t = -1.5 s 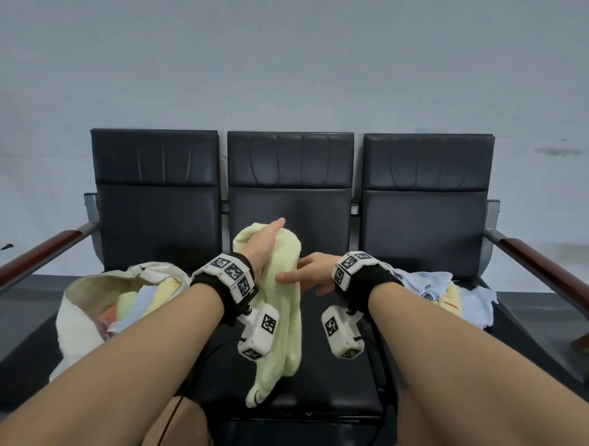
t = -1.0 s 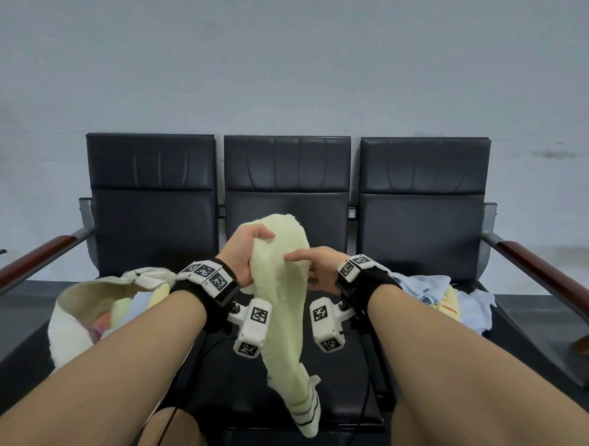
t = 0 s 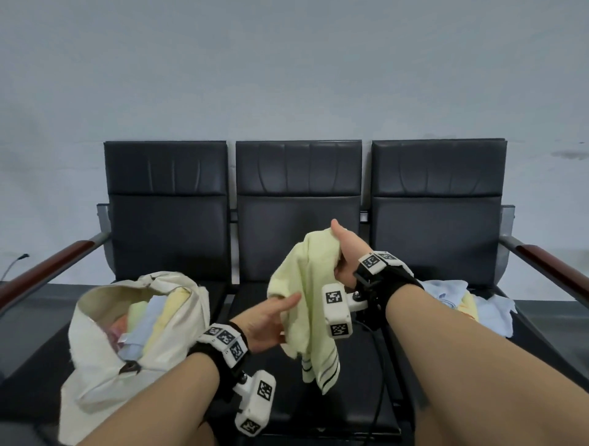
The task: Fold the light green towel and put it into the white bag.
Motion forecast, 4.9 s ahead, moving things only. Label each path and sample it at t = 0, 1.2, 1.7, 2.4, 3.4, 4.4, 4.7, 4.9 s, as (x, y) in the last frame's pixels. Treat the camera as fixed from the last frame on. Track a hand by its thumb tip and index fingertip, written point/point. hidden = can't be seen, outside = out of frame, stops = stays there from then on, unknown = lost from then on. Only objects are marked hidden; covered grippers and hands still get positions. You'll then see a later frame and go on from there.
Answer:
light green striped towel: (306, 299) (286, 335) (289, 315) (289, 317) (294, 329) (303, 341) (290, 326) (284, 312)
left hand: (307, 297)/(315, 302) (246, 272)/(248, 277) (244, 255)/(236, 263) (233, 248)/(240, 263) (226, 266)/(225, 275) (216, 277)/(211, 279) (209, 277)/(211, 275) (209, 272)/(192, 265)
right hand: (325, 214)/(319, 238) (317, 248)/(333, 257) (346, 244)/(360, 249) (354, 237)/(362, 245) (356, 259)/(366, 262) (382, 253)/(378, 255) (362, 254)/(362, 258) (351, 252)/(356, 257)

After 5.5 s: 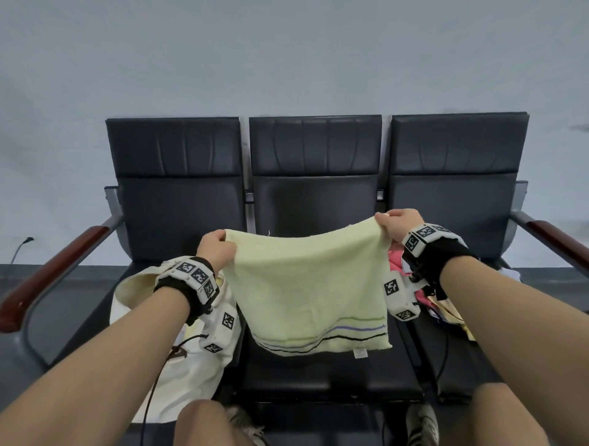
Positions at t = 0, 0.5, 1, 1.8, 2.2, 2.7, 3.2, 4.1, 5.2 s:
light green striped towel: (308, 290) (304, 280) (317, 285) (332, 281) (338, 294) (331, 268) (324, 243) (331, 337) (317, 345)
left hand: (231, 250)/(236, 246) (235, 243)/(229, 233) (244, 242)/(246, 218) (247, 224)/(243, 226) (250, 228)/(249, 234) (252, 219)/(257, 229) (258, 209)/(262, 212) (272, 376)/(276, 374) (273, 396)/(276, 383)
right hand: (374, 214)/(376, 222) (375, 227)/(379, 228) (378, 230)/(383, 228) (409, 223)/(413, 235) (419, 231)/(412, 230) (405, 217)/(399, 220) (387, 212)/(382, 210) (396, 372)/(393, 370) (274, 303)/(285, 309)

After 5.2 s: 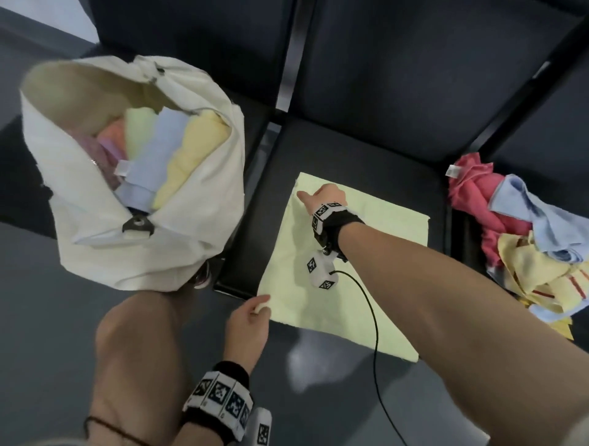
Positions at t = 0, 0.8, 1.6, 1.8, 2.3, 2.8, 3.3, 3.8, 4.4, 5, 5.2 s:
light green striped towel: (342, 271) (344, 273) (391, 275) (388, 277) (390, 279) (393, 279) (388, 274) (390, 273) (397, 278) stops
left hand: (265, 310)/(274, 299) (277, 305)/(289, 300) (397, 337)/(406, 328) (400, 346)/(407, 335) (378, 344)/(384, 327) (362, 339)/(365, 328) (344, 344)/(357, 327) (344, 347)/(355, 329) (352, 327)/(358, 319) (347, 327)/(358, 323) (354, 337)/(360, 327)
right hand: (298, 191)/(311, 204) (310, 190)/(310, 196) (413, 220)/(408, 216) (419, 225)/(414, 224) (413, 260)/(412, 253) (379, 328)/(383, 326) (375, 360)/(384, 336) (386, 346)/(386, 336) (401, 328)/(398, 319) (396, 324)/(391, 320) (394, 329)/(393, 325)

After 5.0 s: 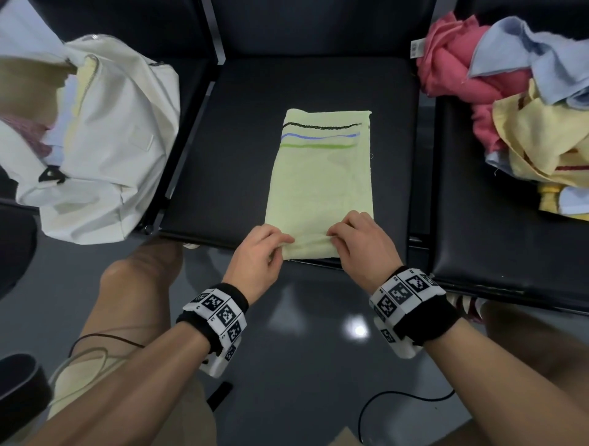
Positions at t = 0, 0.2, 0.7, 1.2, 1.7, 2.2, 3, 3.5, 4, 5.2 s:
light green striped towel: (321, 184) (321, 185) (322, 183) (321, 183) (322, 186) (322, 185) (324, 188) (327, 194) (326, 192) (322, 203)
left hand: (277, 248)/(290, 242) (289, 259)/(294, 247) (280, 243)/(289, 239) (293, 257)/(297, 239) (287, 238)/(293, 235) (294, 234)/(297, 234) (305, 239)/(313, 233) (311, 236)/(309, 238) (308, 245)/(311, 231) (312, 237)/(314, 235)
right hand: (336, 238)/(332, 235) (332, 242)/(332, 239) (335, 242)/(340, 242) (334, 260)/(336, 245) (336, 237)/(336, 234) (332, 256)/(339, 242) (328, 251)/(336, 233) (332, 236)/(334, 237) stops

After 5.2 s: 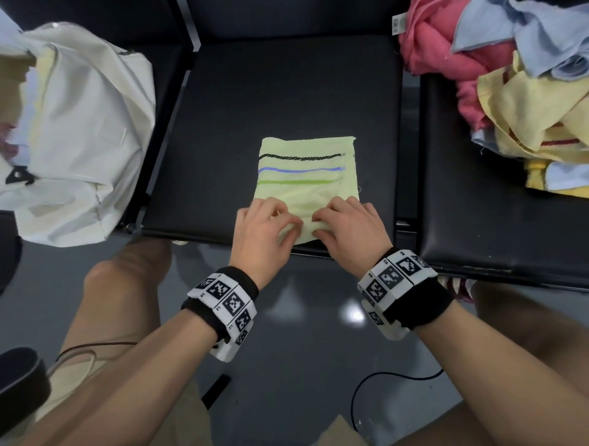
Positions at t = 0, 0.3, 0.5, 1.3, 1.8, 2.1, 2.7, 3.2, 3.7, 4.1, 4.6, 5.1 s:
light green striped towel: (306, 191) (308, 192) (309, 193) (303, 202) (302, 199) (302, 204) (304, 206) (301, 203) (304, 207) (303, 212) (305, 220) (299, 214)
left hand: (297, 227)/(299, 225) (295, 241)/(299, 225) (290, 242)/(298, 225) (285, 244)/(287, 228) (288, 237)/(290, 222) (290, 230)/(289, 221) (286, 245)/(287, 226) (290, 229)/(288, 219) (291, 244)/(285, 218) (295, 236)/(289, 218) (296, 220)/(288, 222) (290, 247)/(287, 208)
right hand: (315, 228)/(313, 217) (313, 223)/(315, 217) (312, 227)/(318, 212) (312, 230)/(316, 217) (311, 228)/(320, 210) (320, 238)/(319, 218) (319, 224)/(318, 214) (324, 237)/(314, 212) (317, 223)/(316, 207) (314, 222)/(316, 205) (315, 240)/(315, 211) (313, 223)/(320, 203)

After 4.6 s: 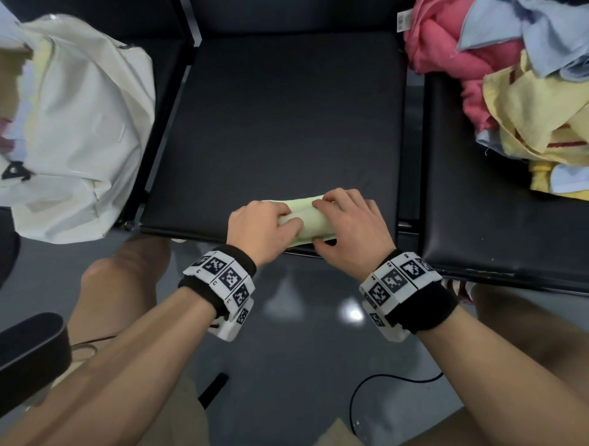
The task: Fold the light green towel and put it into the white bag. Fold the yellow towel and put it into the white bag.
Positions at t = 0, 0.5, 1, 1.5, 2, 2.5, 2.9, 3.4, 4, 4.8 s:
light green striped towel: (306, 220) (300, 214) (298, 203) (292, 197) (211, 211) outside outside outside outside hidden
left hand: (297, 220)/(288, 221) (291, 247)/(288, 208) (293, 233)/(288, 190) (289, 221)/(284, 188) (206, 223)/(211, 183) outside outside outside (51, 62)/(50, 50) (494, 108)/(506, 46)
right hand: (316, 241)/(317, 211) (314, 223)/(321, 203) (314, 217)/(315, 195) (302, 225)/(312, 184) (241, 224)/(244, 191) outside outside outside (32, 9)/outside (527, 78)/(540, 62)

